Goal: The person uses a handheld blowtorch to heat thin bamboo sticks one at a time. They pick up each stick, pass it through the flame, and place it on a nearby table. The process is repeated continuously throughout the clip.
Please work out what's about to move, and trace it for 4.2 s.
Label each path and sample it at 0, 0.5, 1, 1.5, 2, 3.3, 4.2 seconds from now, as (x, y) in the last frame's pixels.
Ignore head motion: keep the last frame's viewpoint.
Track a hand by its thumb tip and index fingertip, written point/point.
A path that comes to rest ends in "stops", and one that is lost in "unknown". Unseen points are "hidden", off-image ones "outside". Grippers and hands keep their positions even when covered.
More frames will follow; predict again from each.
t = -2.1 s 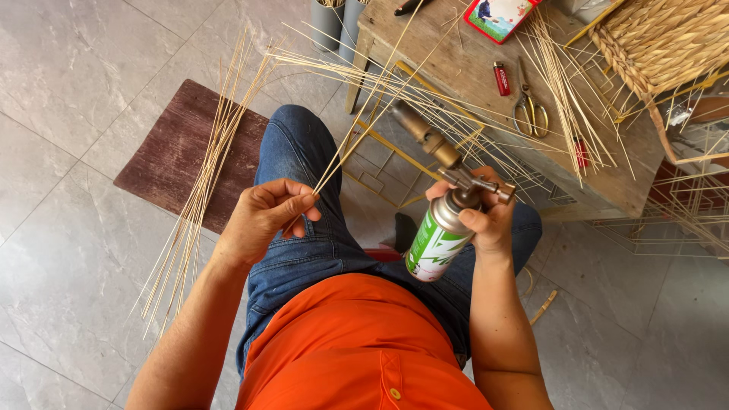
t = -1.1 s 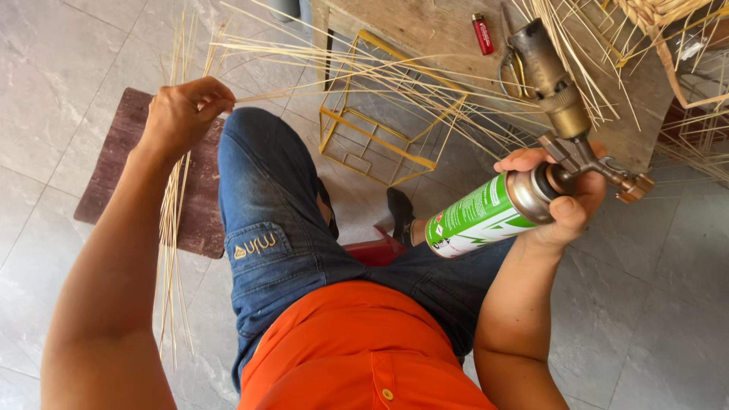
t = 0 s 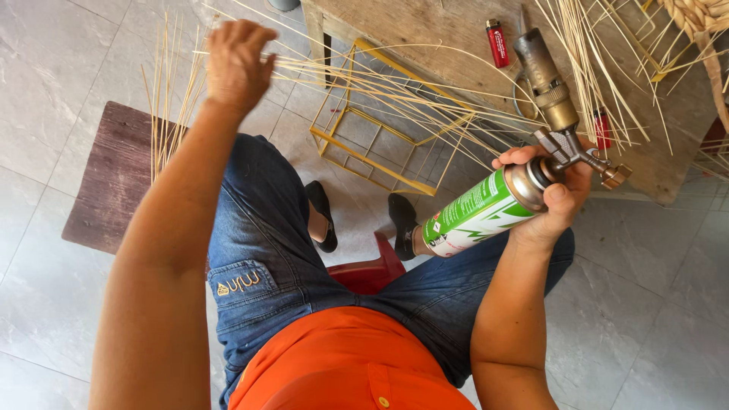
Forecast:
blowtorch with green and white gas canister: (523, 188) (523, 189) (524, 191) (493, 197) (443, 223) (410, 257) (403, 291)
pair of thin bamboo sticks: hidden hidden hidden hidden hidden (132, 209) (196, 185)
left hand: (271, 55)/(271, 39) (381, 121)/(387, 57) (374, 92)/(394, 74) (290, 121)/(284, 94) (143, 232)/(131, 235) (126, 220)/(132, 216) (147, 278)/(156, 258)
right hand: (557, 179)/(553, 132) (556, 177)/(550, 130) (559, 181)/(556, 133) (527, 196)/(528, 150) (462, 224)/(468, 173) (426, 257)/(423, 204) (419, 301)/(427, 229)

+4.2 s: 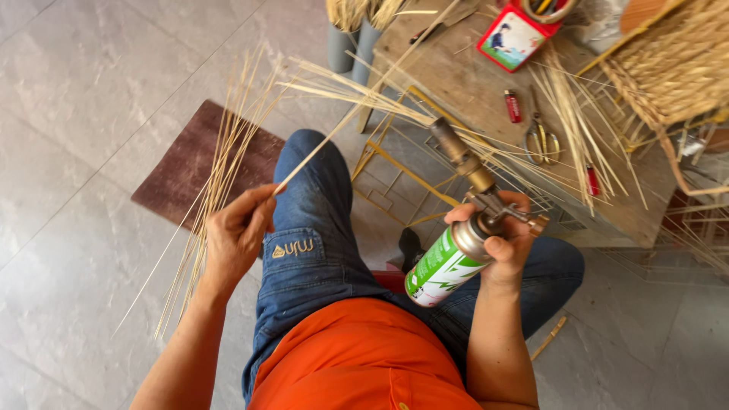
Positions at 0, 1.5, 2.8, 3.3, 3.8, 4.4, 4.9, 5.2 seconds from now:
blowtorch with green and white gas canister: (470, 237) (542, 203) (449, 255) (485, 240) (437, 260) (449, 249) (423, 229) (434, 210)
pair of thin bamboo sticks: (328, 138) (376, 152) (375, 145) (380, 143) (373, 140) (372, 140) (436, 173) (421, 182)
left hand: (270, 199)/(279, 187) (281, 223)/(286, 208) (297, 208)/(304, 195) (302, 206)/(310, 193) (320, 189)/(330, 182) (343, 183)/(356, 176) (393, 204)/(398, 197) (389, 208)/(403, 183)
right hand: (487, 239)/(495, 193) (570, 204)/(558, 169) (461, 264)/(459, 219) (502, 245)/(508, 198) (449, 264)/(447, 220) (465, 253)/(464, 204) (439, 232)/(436, 184) (445, 208)/(450, 171)

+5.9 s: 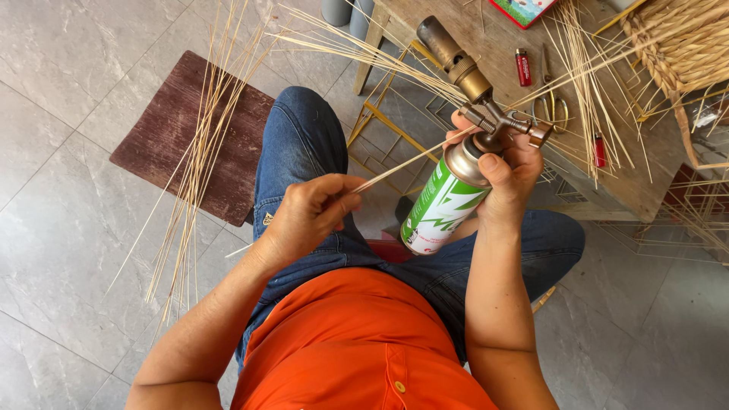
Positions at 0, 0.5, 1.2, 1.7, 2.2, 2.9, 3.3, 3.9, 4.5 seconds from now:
blowtorch with green and white gas canister: (468, 161) (474, 194) (483, 205) (481, 205) (441, 179) (467, 193) (453, 217) (439, 215) (460, 172)
pair of thin bamboo sticks: (439, 147) (388, 105) (387, 96) (387, 106) (420, 153) (384, 112) (372, 107) (400, 112) (428, 150)
left hand: (359, 200)/(365, 186) (347, 148)/(353, 135) (350, 145)/(360, 139) (352, 156)/(368, 151) (386, 181)/(395, 163) (342, 156)/(350, 150) (336, 147)/(347, 143) (352, 160)/(362, 152) (358, 185)/(374, 171)
right hand: (486, 157)/(483, 115) (497, 199)/(502, 144) (506, 208)/(512, 162) (510, 211)/(511, 155) (457, 171)/(449, 128) (494, 192)/(487, 139) (470, 219)/(466, 170) (455, 215)/(447, 164) (481, 166)/(473, 122)

